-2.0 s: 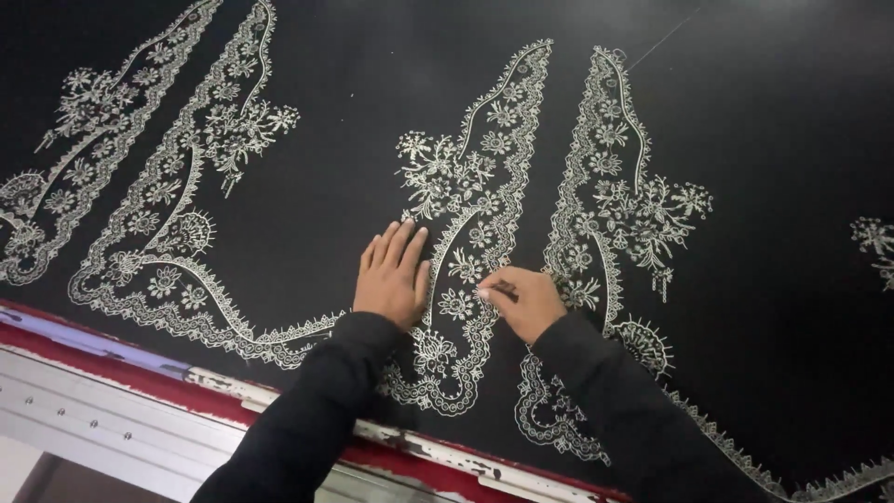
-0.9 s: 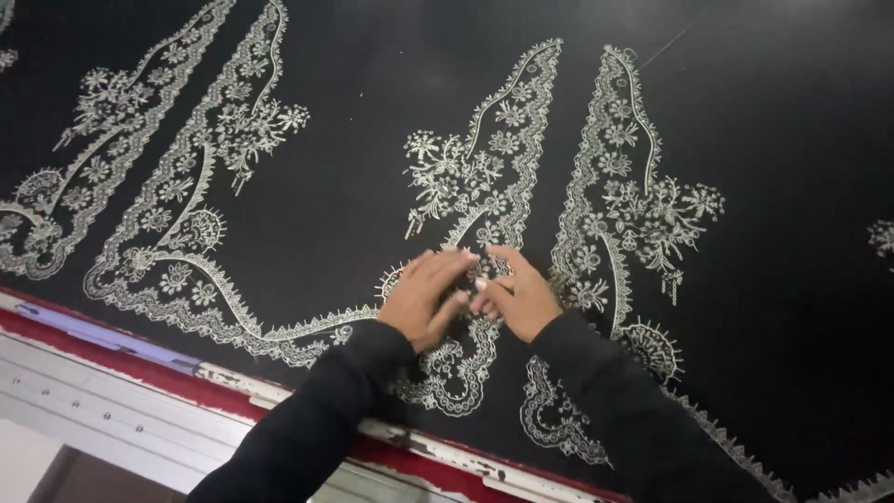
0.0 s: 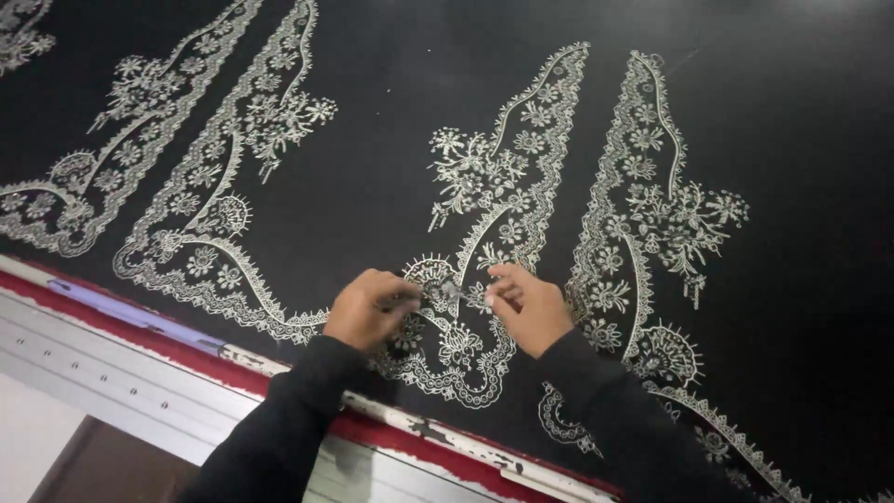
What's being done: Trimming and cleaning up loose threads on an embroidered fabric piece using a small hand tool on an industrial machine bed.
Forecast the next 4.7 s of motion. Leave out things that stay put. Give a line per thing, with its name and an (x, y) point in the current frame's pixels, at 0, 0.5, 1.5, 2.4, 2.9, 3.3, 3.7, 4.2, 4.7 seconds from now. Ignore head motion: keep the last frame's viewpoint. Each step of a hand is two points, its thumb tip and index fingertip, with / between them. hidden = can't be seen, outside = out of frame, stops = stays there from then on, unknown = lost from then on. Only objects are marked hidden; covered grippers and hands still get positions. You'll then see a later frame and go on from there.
small metal thread snips: (483, 298) (459, 308) (416, 327) (423, 305) hidden hidden hidden hidden (398, 323)
left hand: (415, 305)/(420, 291) (398, 297)/(408, 274) (348, 335)/(360, 300) (307, 313)/(319, 294) (303, 306)/(315, 289) (305, 305)/(321, 283) (297, 301)/(316, 285) (290, 304)/(310, 288) (289, 302)/(310, 288)
right hand: (493, 299)/(491, 271) (389, 362)/(405, 307) (410, 334)/(402, 314) (414, 330)/(419, 321) (398, 324)/(409, 321) (338, 349)/(341, 346) (376, 329)/(383, 327) (365, 326)/(375, 335) (393, 317)/(402, 327)

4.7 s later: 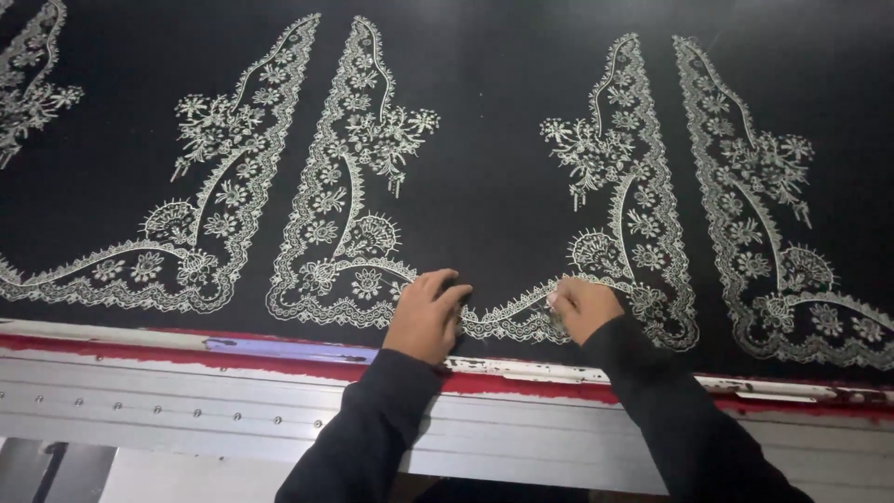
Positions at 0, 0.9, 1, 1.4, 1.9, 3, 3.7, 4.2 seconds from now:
small metal thread snips: (556, 303) (567, 311) (574, 308) (573, 308) (571, 313) (565, 316) (557, 302) (548, 302)
left hand: (452, 307)/(471, 288) (451, 308)/(466, 289) (450, 307)/(466, 290) (451, 307)/(464, 293) (447, 307)/(457, 294) (447, 307)/(452, 302) stops
right hand: (554, 298)/(557, 307) (554, 304)/(562, 309) (562, 300)/(567, 306) (565, 296)/(568, 307) (568, 297)/(571, 309) (554, 344)/(566, 309) (556, 297)/(560, 299) (551, 306)/(535, 290)

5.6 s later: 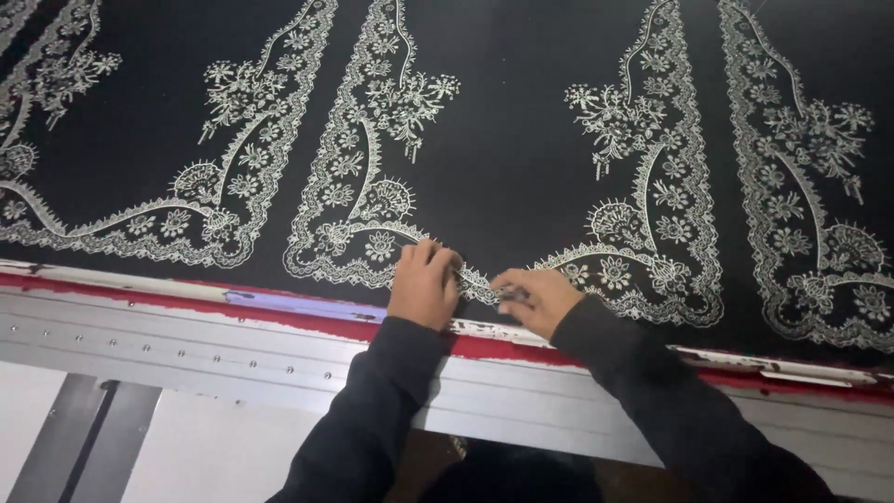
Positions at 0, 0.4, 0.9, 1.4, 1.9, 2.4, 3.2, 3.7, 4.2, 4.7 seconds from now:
small metal thread snips: (514, 295) (503, 290) (502, 278) (509, 303) (474, 262) (461, 247) (443, 224) (441, 233) (439, 242) (437, 250)
left hand: (445, 270)/(456, 270) (444, 275)/(454, 274) (438, 272)/(450, 272) (439, 275)/(451, 272) (429, 273)/(433, 263) (360, 258)/(360, 249) (350, 258)/(347, 249) (353, 254)/(347, 238) stops
right hand: (503, 305)/(494, 288) (503, 288)/(494, 284) (504, 281)/(499, 278) (503, 305)/(484, 296) (468, 263)/(461, 260) (417, 242)/(418, 235) (438, 228)/(435, 230) (399, 252)/(406, 247) (398, 249)/(413, 250) (429, 252)/(436, 254)

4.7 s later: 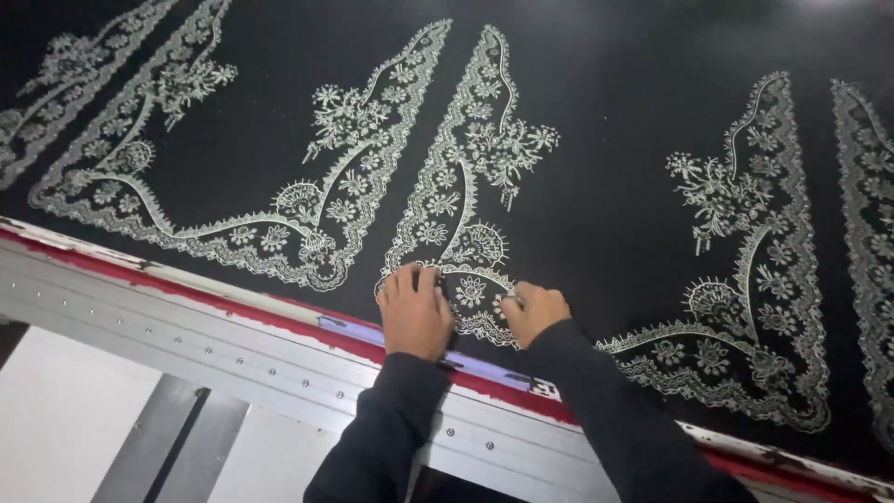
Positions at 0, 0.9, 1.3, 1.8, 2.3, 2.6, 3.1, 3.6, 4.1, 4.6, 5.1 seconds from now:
small metal thread snips: (515, 299) (538, 288) (530, 289) (503, 278) (505, 261) (504, 262) (503, 263) (507, 262) (519, 233) (533, 199) (507, 224)
left hand: (434, 293)/(435, 279) (516, 307)/(518, 302) (517, 309)/(509, 316) (439, 288)/(445, 274) (451, 307)/(444, 293) (451, 306)/(447, 292) (451, 303)/(450, 301) (492, 297)/(496, 299) (495, 225)/(522, 233) (472, 263)/(475, 242) (433, 205)/(445, 205)
right hand: (509, 300)/(513, 302) (539, 289)/(540, 296) (528, 290)/(529, 299) (494, 283)/(497, 285) (498, 264)/(507, 259) (497, 264)/(507, 260) (495, 264)/(506, 261) (502, 265)/(509, 258) (484, 273)/(485, 258) (519, 198)/(525, 202) (425, 280)/(425, 287)

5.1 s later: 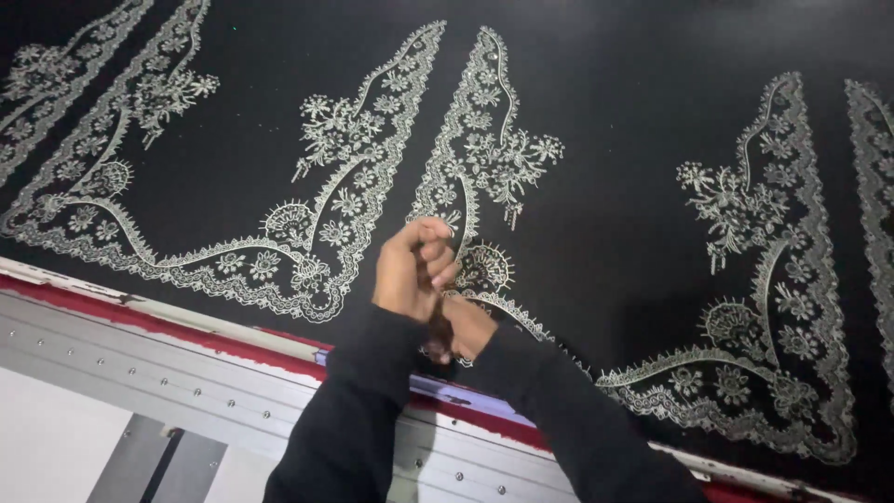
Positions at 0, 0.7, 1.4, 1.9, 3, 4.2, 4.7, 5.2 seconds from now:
small metal thread snips: (512, 242) (477, 275) (475, 282) (480, 279) (473, 236) (471, 196) (444, 216) (455, 230)
left hand: (434, 230)/(448, 230) (420, 271)/(427, 269) (454, 282)/(446, 278) (439, 264)/(435, 265) (424, 272)/(423, 260) stops
right hand: (426, 300)/(426, 306) (475, 275)/(468, 271) (475, 276)/(466, 267) (480, 280)/(473, 273) (469, 239)/(462, 240) (459, 209)/(461, 208) (457, 221)/(443, 212) (458, 234)/(437, 216)

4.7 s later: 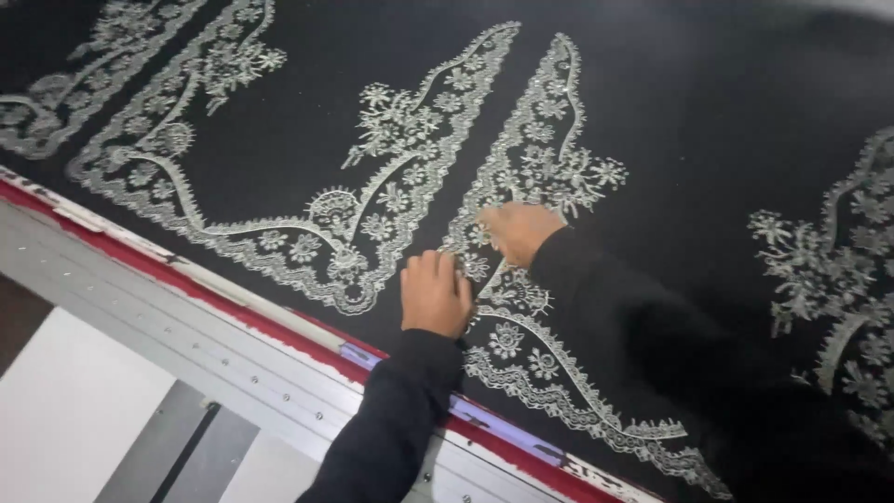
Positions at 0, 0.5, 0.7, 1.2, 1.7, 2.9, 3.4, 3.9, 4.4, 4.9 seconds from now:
small metal thread snips: (486, 225) (495, 241) (496, 229) (498, 227) hidden (499, 237) (519, 223) (532, 221) (531, 224) (507, 220)
left hand: (456, 276)/(453, 269) (455, 275)/(452, 266) (453, 274)/(451, 270) (455, 273)/(451, 270) (455, 272)/(450, 268) (458, 267)/(453, 264) (486, 258)/(481, 252) (488, 244)/(477, 251) (471, 246)/(464, 256) (465, 237)/(460, 251)
right hand: (499, 233)/(485, 220) (498, 247)/(478, 225) (499, 233)/(488, 231) (485, 229)/(485, 225) (481, 234)/(484, 230) (495, 246)/(491, 241) (501, 233)/(502, 228) (520, 226)/(520, 220) (522, 226)/(517, 225) (502, 223)/(494, 220)

